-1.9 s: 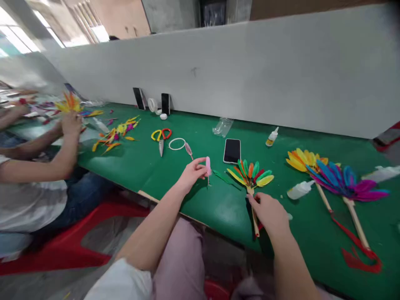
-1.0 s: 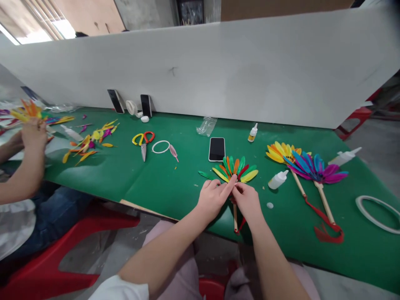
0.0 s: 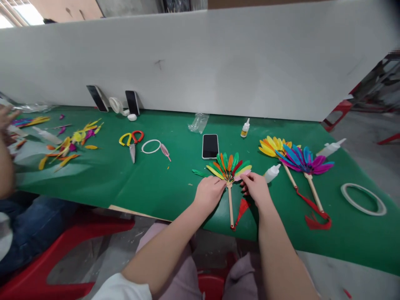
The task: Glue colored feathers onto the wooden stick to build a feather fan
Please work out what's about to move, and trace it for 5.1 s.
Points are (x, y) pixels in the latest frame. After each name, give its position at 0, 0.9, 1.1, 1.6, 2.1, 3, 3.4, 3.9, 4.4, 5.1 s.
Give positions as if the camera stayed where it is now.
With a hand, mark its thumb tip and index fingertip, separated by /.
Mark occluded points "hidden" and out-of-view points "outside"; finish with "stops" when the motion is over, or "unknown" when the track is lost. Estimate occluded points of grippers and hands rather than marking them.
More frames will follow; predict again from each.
left hand: (226, 185)/(226, 184) (232, 192)/(233, 185) stops
right hand: (242, 174)/(242, 179) (242, 173)/(242, 178) (243, 173)/(243, 179) (243, 174)/(242, 183) (238, 182)/(231, 180) (238, 182)/(235, 182) (240, 181)/(235, 180) (242, 181)/(236, 179) (241, 182)/(235, 180) (240, 184)/(234, 184)

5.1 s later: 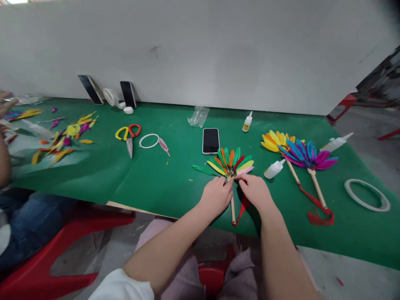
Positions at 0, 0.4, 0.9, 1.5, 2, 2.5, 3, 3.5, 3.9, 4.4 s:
clear glue bottle with yellow label: (274, 169) (274, 169) (274, 169) (274, 169) (274, 169) (274, 169) (276, 170) (255, 171) (251, 170) (258, 171)
right hand: (242, 180)/(235, 179) (241, 180)/(234, 179) (242, 180)/(235, 179) (243, 178)/(236, 177) (246, 177)/(238, 176) (289, 163)/(317, 160) (274, 163)/(272, 166) (246, 172)/(253, 169) (243, 171)/(251, 169) (247, 174)/(253, 172)

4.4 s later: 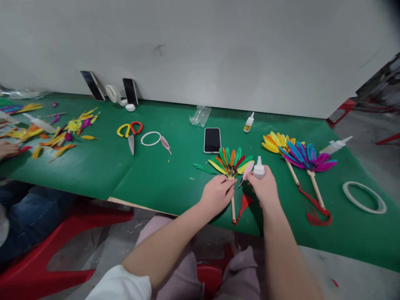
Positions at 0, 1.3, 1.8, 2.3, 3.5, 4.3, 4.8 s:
pink feather: (248, 172) (205, 165) (208, 168) stops
clear glue bottle with yellow label: (259, 171) (261, 169) (253, 174) stops
left hand: (234, 186)/(238, 182) (214, 164)/(216, 165) (218, 167)/(221, 169) (221, 169)/(223, 171) stops
right hand: (248, 174)/(254, 171) (261, 168)/(261, 163) (250, 173)/(254, 169) (249, 173)/(253, 170) (251, 172)/(254, 170) (251, 172)/(255, 171) (245, 175)/(251, 171)

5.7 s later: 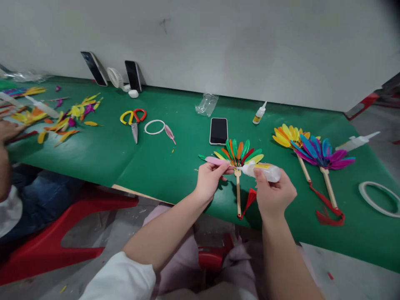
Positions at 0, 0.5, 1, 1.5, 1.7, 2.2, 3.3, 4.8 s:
clear glue bottle with yellow label: (261, 171) (262, 171) (264, 171) (261, 171) (262, 171) (264, 171) (275, 167) (262, 166)
right hand: (254, 170)/(260, 166) (255, 170)/(261, 166) (259, 167)/(264, 166) (254, 171)/(260, 167) (255, 171)/(261, 167) (257, 169)/(261, 167) (273, 158)/(272, 160) (255, 162)/(261, 167)

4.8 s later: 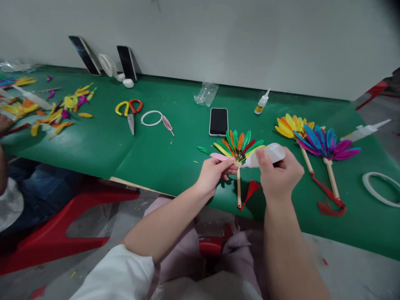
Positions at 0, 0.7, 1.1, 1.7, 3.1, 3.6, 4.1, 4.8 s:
pink feather: (221, 157) (222, 157) (222, 157) (224, 157) (259, 159) (254, 156) (235, 147) (229, 144)
clear glue bottle with yellow label: (265, 156) (270, 155) (269, 154) (276, 154) (317, 167) (304, 171) (309, 183) (313, 181)
left hand: (235, 159)/(236, 164) (235, 158)/(236, 165) (236, 158)/(236, 164) (237, 160)/(238, 163) (274, 164)/(269, 165) (269, 160)/(265, 160) (250, 149)/(247, 149) (244, 147)/(243, 146)
right hand: (257, 151)/(264, 156) (263, 149)/(266, 154) (264, 147)/(267, 154) (272, 145)/(273, 152) (306, 159)/(312, 165) (293, 163)/(301, 171) (296, 182)/(300, 176) (302, 177)/(308, 176)

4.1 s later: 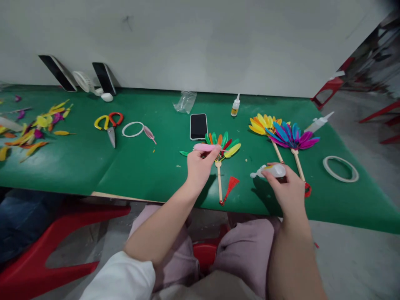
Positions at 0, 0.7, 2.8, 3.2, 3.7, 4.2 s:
pink feather: (207, 148) (201, 146) (207, 150) (205, 147) (206, 153) (214, 162)
clear glue bottle with yellow label: (273, 171) (276, 169) (375, 168) (266, 142) (261, 146) (255, 145)
left hand: (220, 148)/(219, 149) (214, 147)/(214, 146) (218, 153)/(218, 152) (215, 151)/(214, 151) (215, 153)/(213, 154) (212, 157)/(213, 155)
right hand: (263, 172)/(268, 166) (268, 167)/(275, 166) (343, 168)/(357, 164) (258, 147)/(270, 140) (253, 152)/(265, 143) (208, 172)/(219, 163)

